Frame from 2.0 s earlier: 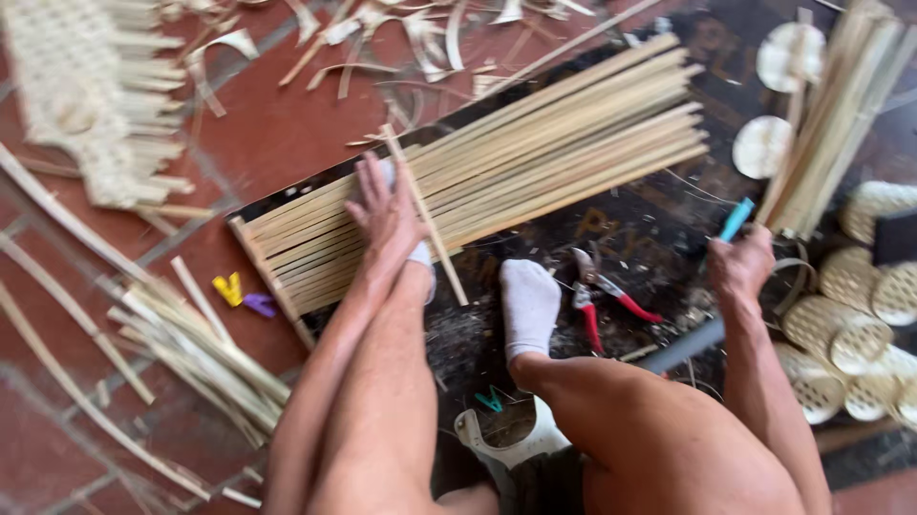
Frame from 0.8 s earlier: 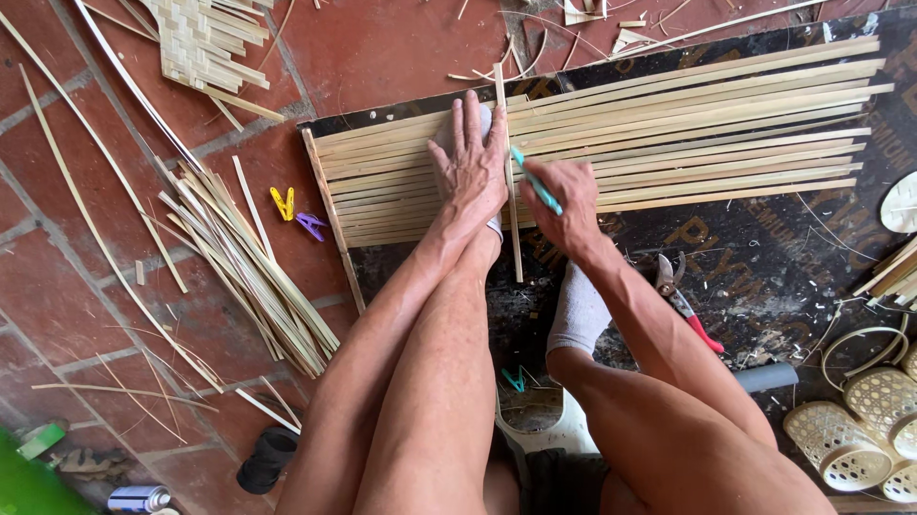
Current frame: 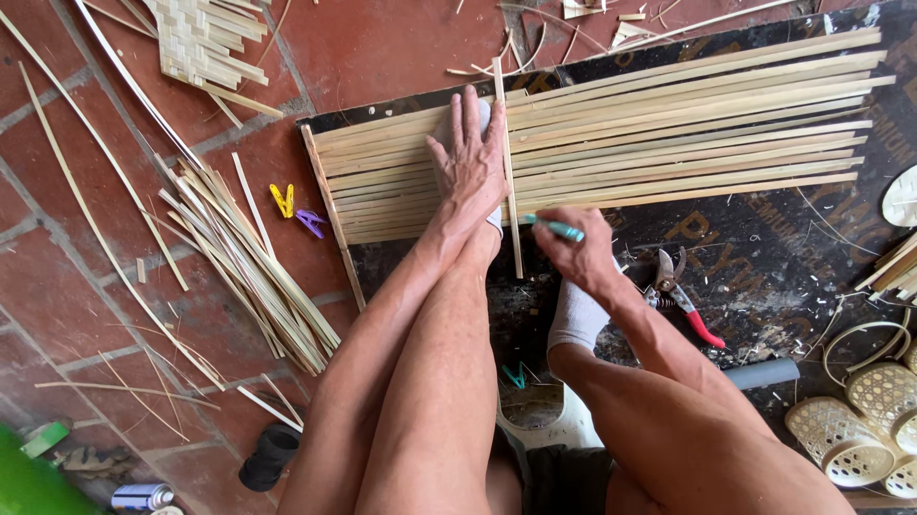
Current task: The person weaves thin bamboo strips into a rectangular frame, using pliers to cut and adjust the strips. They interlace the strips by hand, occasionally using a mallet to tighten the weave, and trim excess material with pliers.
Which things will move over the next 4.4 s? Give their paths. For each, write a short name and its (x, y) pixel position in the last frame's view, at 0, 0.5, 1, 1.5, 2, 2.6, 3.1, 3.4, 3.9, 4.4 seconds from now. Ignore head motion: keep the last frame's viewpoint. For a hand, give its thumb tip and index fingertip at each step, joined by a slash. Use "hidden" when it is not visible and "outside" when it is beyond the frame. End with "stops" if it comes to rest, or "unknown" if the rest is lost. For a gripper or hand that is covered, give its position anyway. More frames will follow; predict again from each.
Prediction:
teal pen: (556, 227) (544, 118) (535, 168) (550, 205) (510, 213) (843, 294) (852, 306) (852, 306) (846, 298) (848, 318)
straight bamboo guide strip: (509, 167) (507, 163) (509, 164) (511, 171) (512, 139) (878, 238) (887, 244) (887, 244) (887, 244) outside
left hand: (504, 185)/(497, 100) (488, 152)/(497, 89) (489, 164)/(497, 93) (514, 184)/(503, 104) (516, 161)/(503, 116) (513, 200)/(507, 165) (631, 308)/(640, 288) unknown
right hand: (534, 229)/(536, 214) (511, 122)/(518, 136) (513, 161)/(513, 148) (540, 205)/(547, 191) (526, 229)/(527, 181) (857, 310)/(894, 293) (790, 324)/(807, 306) (708, 358)/(739, 335) (802, 347)/(833, 344) (846, 395)/(871, 396)

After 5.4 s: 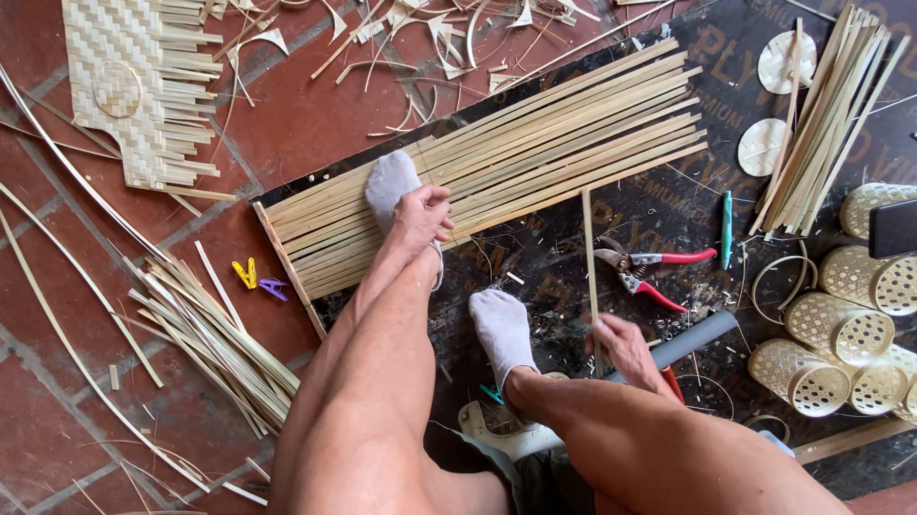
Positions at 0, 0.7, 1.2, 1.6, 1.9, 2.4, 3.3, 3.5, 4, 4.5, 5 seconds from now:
straight bamboo guide strip: (590, 272) (591, 259) (707, 153) stops
flat tan bamboo strip: hidden hidden hidden (852, 79) (839, 98) (581, 250) (555, 105) (560, 100) (558, 96) (561, 101) (564, 103)
small bunch of bamboo strips: hidden hidden hidden hidden hidden hidden (572, 119) (582, 117) (597, 124) (597, 123) (607, 121)
left hand: (447, 203)/(449, 192) (450, 181)/(453, 173) (457, 196)/(456, 188) (456, 163)/(455, 157) (451, 172)/(452, 166) (441, 184)/(444, 175) (502, 132)/(508, 128) (512, 122)/(523, 118) (536, 127)/(536, 127) (530, 113)/(535, 123) (541, 119)/(546, 126)
right hand: (595, 319)/(583, 320) (605, 305)/(599, 319) (779, 195)/(768, 210) (822, 110)/(809, 128) (818, 130)/(802, 144) (599, 313)/(591, 301) (568, 140)/(570, 129) (565, 138)/(567, 126) (559, 141)/(560, 131) (565, 140)/(565, 132) (574, 138)/(574, 131)

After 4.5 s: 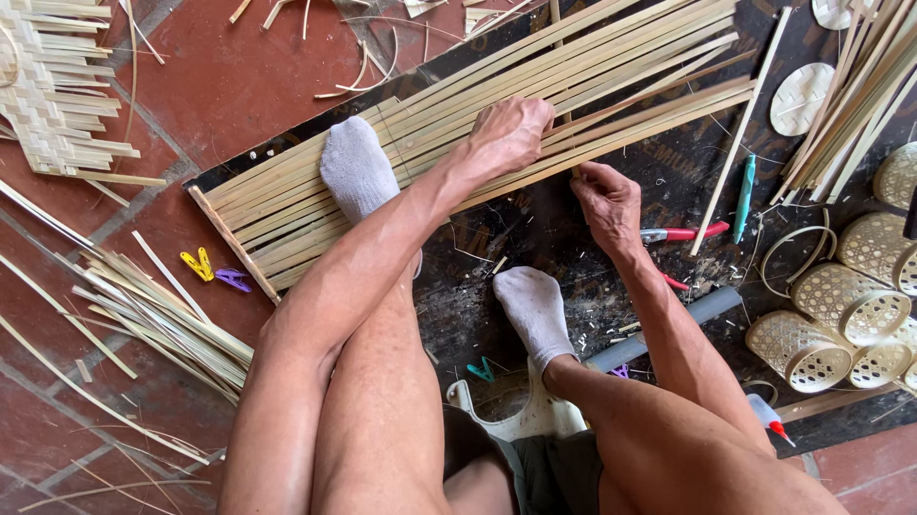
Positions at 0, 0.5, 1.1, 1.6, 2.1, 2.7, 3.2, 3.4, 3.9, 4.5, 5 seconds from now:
flat tan bamboo strip: (562, 79) (565, 81) (567, 94) (568, 102) (572, 81) stops
red-handled pruning shears: (661, 246) (661, 246) (661, 246) (661, 246) (628, 255) (562, 242) (476, 227) (472, 227) (475, 237) (464, 236) (459, 237)
small bunch of bamboo strips: (609, 140) (625, 142) (621, 146) (617, 146) (613, 142) (548, 131) (516, 136) (501, 139) (521, 159) (492, 149) (484, 151)
left hand: (522, 122)/(529, 138) (536, 136)/(543, 146) (541, 169)/(545, 158) (536, 182)/(538, 163) (520, 185)/(514, 158) (486, 175)/(483, 156) (462, 168)/(463, 159) (449, 160)/(446, 158) (468, 162)/(473, 143) (435, 195)/(438, 192) (433, 194)/(439, 189)
right hand: (567, 173)/(568, 160) (579, 170)/(579, 159) (577, 175)/(577, 162) (584, 174)/(582, 166) (613, 284)/(645, 231) (547, 280)/(537, 264) (430, 262)/(429, 243) (418, 262)/(414, 237) (417, 273)/(413, 231) (401, 271)/(400, 247) (390, 272)/(392, 244)

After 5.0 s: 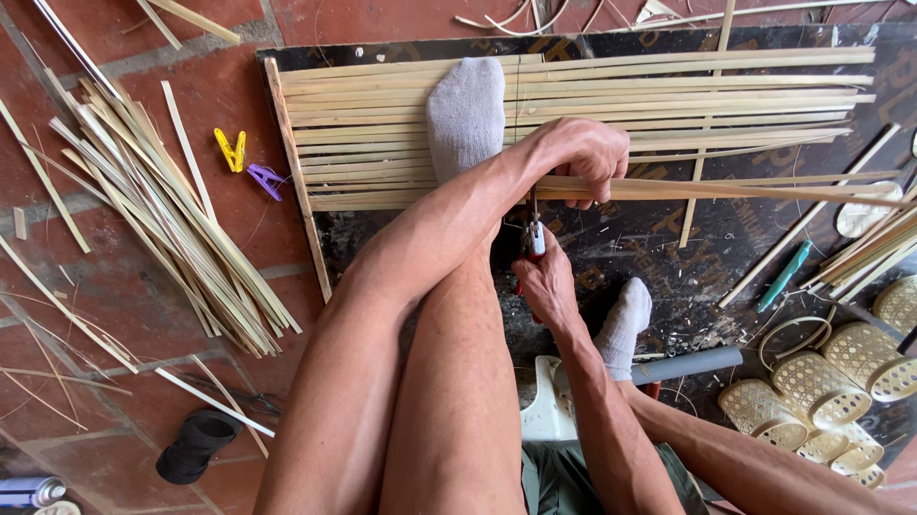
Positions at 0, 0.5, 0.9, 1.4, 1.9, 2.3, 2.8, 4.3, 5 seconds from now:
red-handled pruning shears: (534, 236) (535, 235) (538, 235) (585, 253) (587, 256) (624, 248) (646, 217) (632, 230) (597, 240)
small bunch of bamboo strips: (724, 190) (716, 190) (730, 141) (320, 72) (204, 237) (247, 217) stops
small bunch of bamboo strips: hidden hidden hidden hidden hidden (715, 155) (739, 135) (795, 152) (763, 138)
left hand: (597, 201)/(602, 197) (600, 200)/(600, 198) (622, 184)/(621, 185) (352, 142)/(358, 134) (270, 318)/(271, 315) (367, 207)/(360, 195) (606, 98)/(615, 98) (608, 127)/(622, 126) (593, 170)/(598, 151)
right hand: (519, 262)/(522, 232) (516, 248)/(531, 226) (520, 241)/(534, 246) (581, 263)/(567, 240) (586, 272)/(566, 243) (632, 267)/(600, 231) (653, 237)/(617, 205) (624, 251)/(603, 223) (574, 261)/(566, 243)

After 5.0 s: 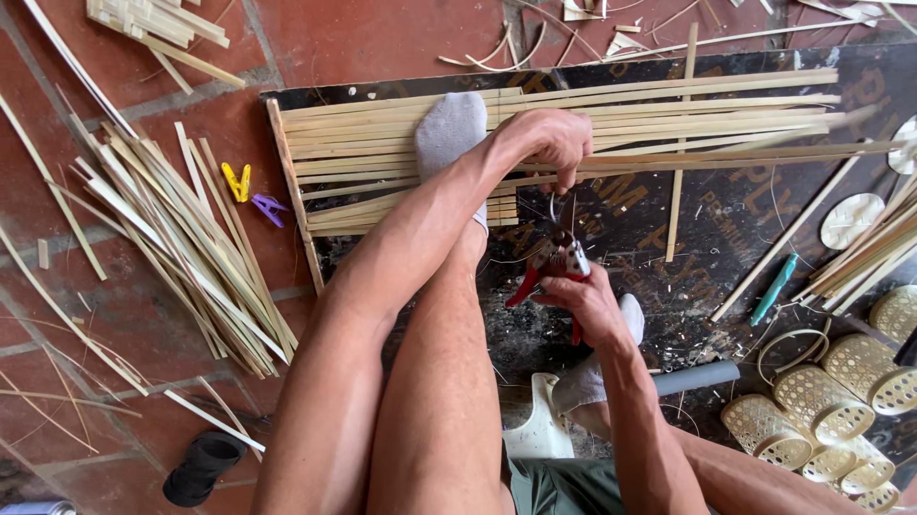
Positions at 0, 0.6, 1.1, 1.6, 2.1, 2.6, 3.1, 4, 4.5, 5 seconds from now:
red-handled pruning shears: (563, 257) (522, 231) (519, 228) (519, 231) (511, 219) (511, 219) (604, 247) (591, 195) (593, 214) (583, 227)
small bunch of bamboo strips: (709, 157) (679, 146) (670, 146) (680, 147) (684, 147) (684, 114) (197, 123) (190, 305) (202, 294) hidden
small bunch of bamboo strips: hidden hidden hidden hidden hidden hidden (686, 142) (686, 142) (686, 142) (735, 139)
left hand: (558, 192)/(561, 174) (556, 186)/(558, 169) (555, 181)/(561, 166) (556, 179)/(571, 160) (562, 181)/(583, 159) (579, 165)/(595, 153) (271, 266)/(270, 250) (267, 348)/(266, 341) (279, 343)/(260, 337) (585, 164)/(586, 157)
right hand: (544, 277)/(537, 261) (500, 249)/(517, 247) (499, 246)/(514, 239) (502, 246)/(515, 245) (491, 231)/(504, 233) (494, 238)/(502, 240) (612, 266)/(578, 250) (596, 212)/(572, 198) (592, 236)/(568, 217) (583, 245)/(562, 224)

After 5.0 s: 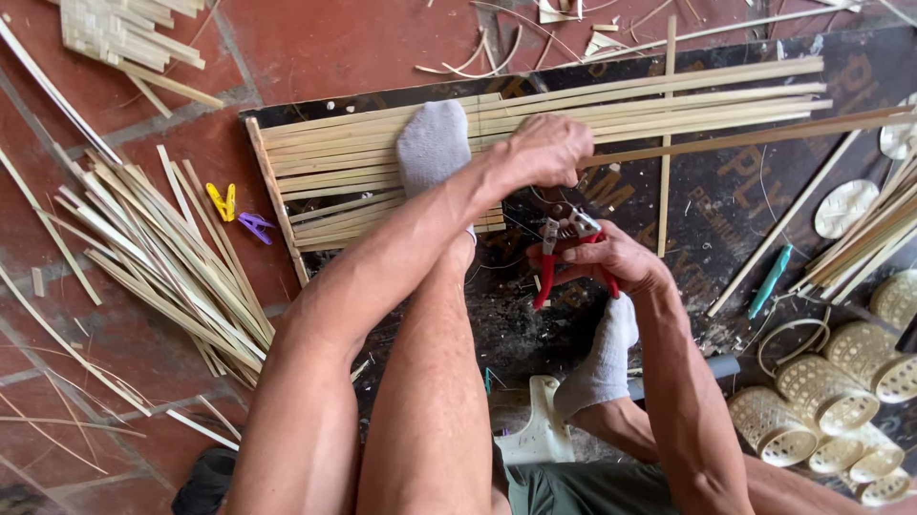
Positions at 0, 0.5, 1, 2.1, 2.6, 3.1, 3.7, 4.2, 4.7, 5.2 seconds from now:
red-handled pruning shears: (567, 236) (533, 254) (503, 239) (589, 231) (600, 206) (626, 214) (647, 188) (646, 203) (526, 211) (513, 203)
small bunch of bamboo strips: (716, 140) (686, 167) (661, 166) (158, 144) (190, 269) hidden hidden hidden hidden hidden
small bunch of bamboo strips: hidden hidden hidden (657, 121) (657, 121) (657, 121) (701, 119) (737, 137) (699, 129) (690, 131)
left hand: (568, 171)/(569, 163) (558, 189)/(566, 182) (545, 189)/(560, 173) (246, 261)/(236, 251) (267, 329)/(264, 323) (403, 200)/(403, 186) (533, 158)/(545, 145) (615, 140)/(594, 138) (573, 163)/(574, 151) (570, 155)/(567, 150)
right hand: (568, 255)/(546, 233) (513, 275)/(516, 259) (484, 259)/(499, 247) (596, 250)/(563, 228) (607, 225)/(580, 215) (636, 232)/(606, 220) (656, 200)/(625, 196) (641, 225)/(621, 203) (507, 234)/(520, 225) (494, 221)/(513, 211)

